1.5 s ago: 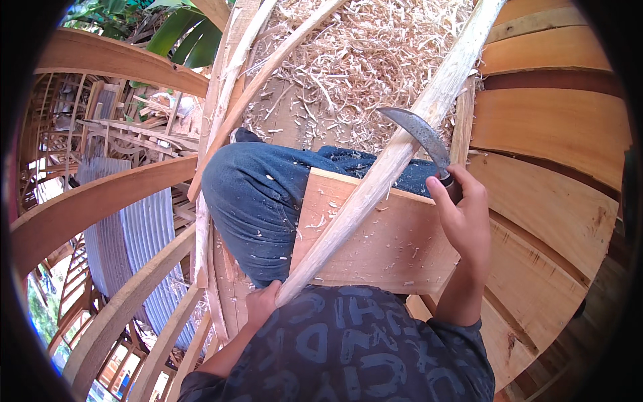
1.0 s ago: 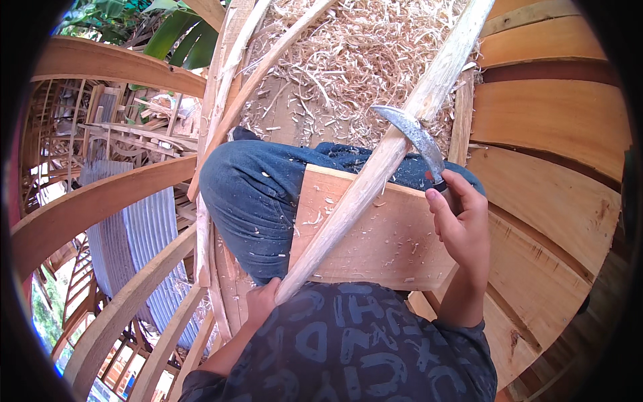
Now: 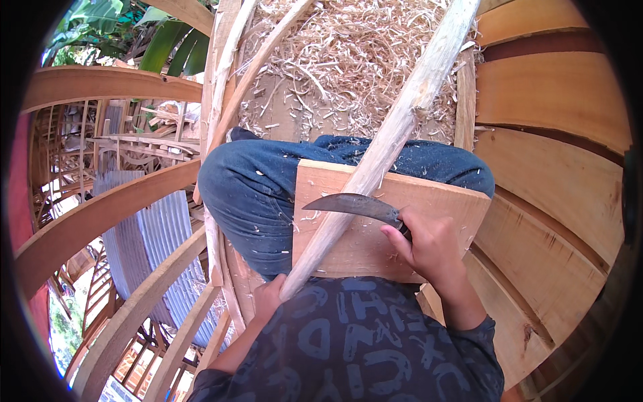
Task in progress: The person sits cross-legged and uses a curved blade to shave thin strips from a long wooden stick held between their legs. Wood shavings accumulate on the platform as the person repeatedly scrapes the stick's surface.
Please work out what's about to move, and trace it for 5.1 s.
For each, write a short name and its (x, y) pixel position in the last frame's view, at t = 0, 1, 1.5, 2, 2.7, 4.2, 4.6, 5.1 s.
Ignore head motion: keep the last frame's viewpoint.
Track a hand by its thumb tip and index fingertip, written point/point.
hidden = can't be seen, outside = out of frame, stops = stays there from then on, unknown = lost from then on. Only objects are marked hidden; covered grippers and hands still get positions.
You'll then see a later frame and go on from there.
curved knife with dark handle: (370, 207) (386, 197) (451, 137) (395, 172) (407, 158) (403, 153) (427, 131) (391, 178)
long pale wooden stick: (383, 151) (381, 153) (383, 152) (382, 151) (387, 146) (400, 143) (395, 151) (379, 150)
right hand: (383, 229)/(401, 225) (393, 216)/(422, 222) (449, 164)/(471, 187) (402, 188)/(435, 198) (413, 177)/(451, 193) (416, 183)/(440, 185) (442, 201)/(445, 177) (407, 218)/(413, 206)

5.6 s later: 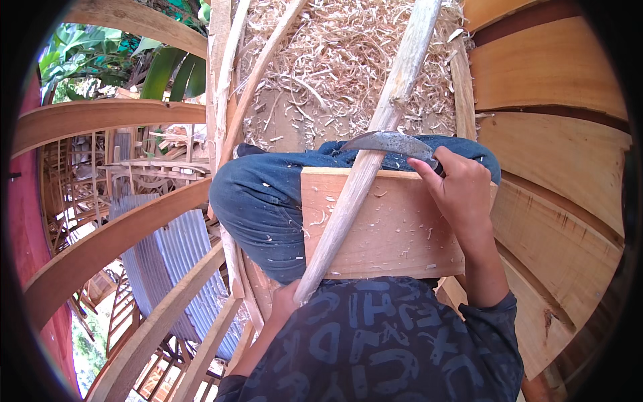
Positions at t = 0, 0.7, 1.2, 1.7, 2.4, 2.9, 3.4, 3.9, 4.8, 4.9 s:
curved knife with dark handle: (402, 144) (395, 140) (369, 170) (373, 163) (404, 118) (367, 170) (404, 139) (385, 170) (414, 146) (430, 125)
long pale wooden stick: (371, 156) (374, 153) (375, 150) (378, 148) (375, 149) (381, 147) (379, 149) (379, 148) (384, 156) (387, 153)
right hand: (411, 163)/(444, 175) (401, 161)/(434, 175) (381, 185)/(415, 193) (383, 179)/(415, 188) (415, 137)/(442, 155) (388, 180)/(415, 182) (421, 184)/(422, 172) (411, 205)/(412, 193) (417, 164)/(449, 182) (435, 147)/(460, 169)

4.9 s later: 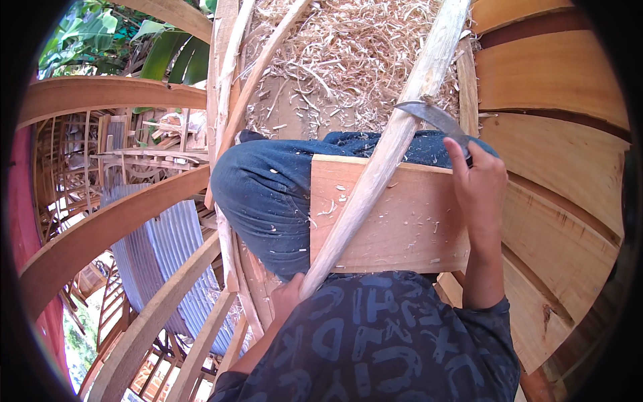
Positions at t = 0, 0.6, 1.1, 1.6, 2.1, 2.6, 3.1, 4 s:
curved knife with dark handle: (442, 121) (400, 175) (393, 183) (400, 180) (434, 139) (400, 174) (401, 185) (387, 195)
right hand: (446, 141)/(469, 165) (407, 190)/(438, 199) (404, 195)/(435, 204) (409, 192)/(440, 203) (434, 157)/(461, 172) (403, 192)/(433, 202) (406, 202)/(434, 208) (394, 206)/(427, 208)

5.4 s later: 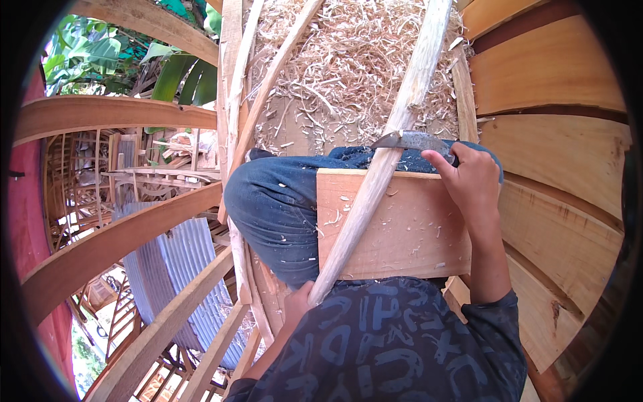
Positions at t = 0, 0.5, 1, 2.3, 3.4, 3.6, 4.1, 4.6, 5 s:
curved knife with dark handle: (422, 142) (412, 139) (380, 182) (371, 199) (410, 130) (401, 151) (421, 127) (456, 136) (438, 153)
long pale wooden stick: (387, 155) (379, 151) (378, 151) (368, 150) (390, 142) (391, 140) (392, 137) (394, 136) (389, 145)
right hand: (424, 152)/(457, 170) (419, 152)/(445, 165) (388, 195)/(418, 193) (399, 204)/(393, 200) (417, 176)/(416, 176) (408, 190)/(416, 179) (427, 175)/(428, 172) (435, 185)/(444, 172) (427, 193)/(435, 188)

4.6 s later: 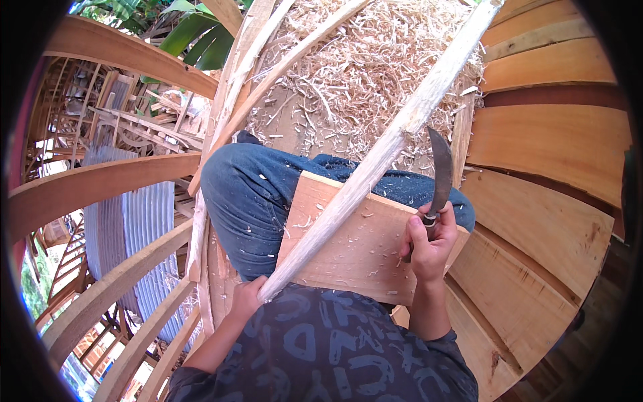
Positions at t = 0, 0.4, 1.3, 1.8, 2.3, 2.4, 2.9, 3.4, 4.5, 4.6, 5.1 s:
curved knife with dark handle: (443, 179) (421, 189) (357, 198) (378, 179) (368, 188) (367, 185) (402, 159) (405, 148) (362, 180) (349, 197) (350, 203)
long pale wooden stick: (381, 158) (373, 165) (357, 169) (366, 166) (370, 162) (369, 162) (366, 166) (372, 158) (370, 159) (370, 159) (368, 164)
right hand: (409, 217)/(422, 208) (399, 223)/(408, 220) (357, 218)/(387, 230) (380, 192)/(412, 210) (369, 202)/(402, 217) (368, 199)/(402, 214) (400, 170)/(429, 192) (395, 167)/(420, 192) (368, 218)/(374, 204) (364, 229)/(371, 217) (358, 222)/(384, 228)

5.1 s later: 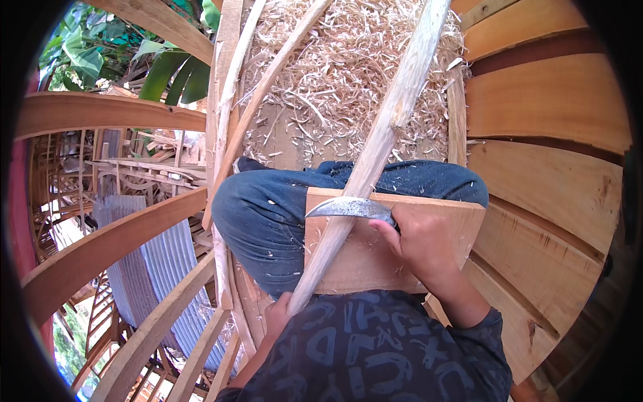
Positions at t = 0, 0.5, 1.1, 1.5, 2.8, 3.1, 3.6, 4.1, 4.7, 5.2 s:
curved knife with dark handle: (362, 208) (400, 172) (379, 192) (408, 159) (395, 146) (397, 150) (371, 176) (382, 162) (379, 156) (448, 142)
long pale wooden stick: (372, 161) (376, 159) (377, 163) (380, 158) (370, 157) (369, 157) (369, 153) (366, 154) (364, 150) (374, 154)
right hand: (373, 225)/(400, 225) (397, 195)/(430, 204) (385, 209)/(419, 214) (413, 178)/(444, 195) (410, 188)/(418, 194) (397, 207)/(395, 202) (379, 220)/(382, 201) (390, 209)/(392, 191) (393, 213)/(387, 184) (401, 207)/(410, 180)

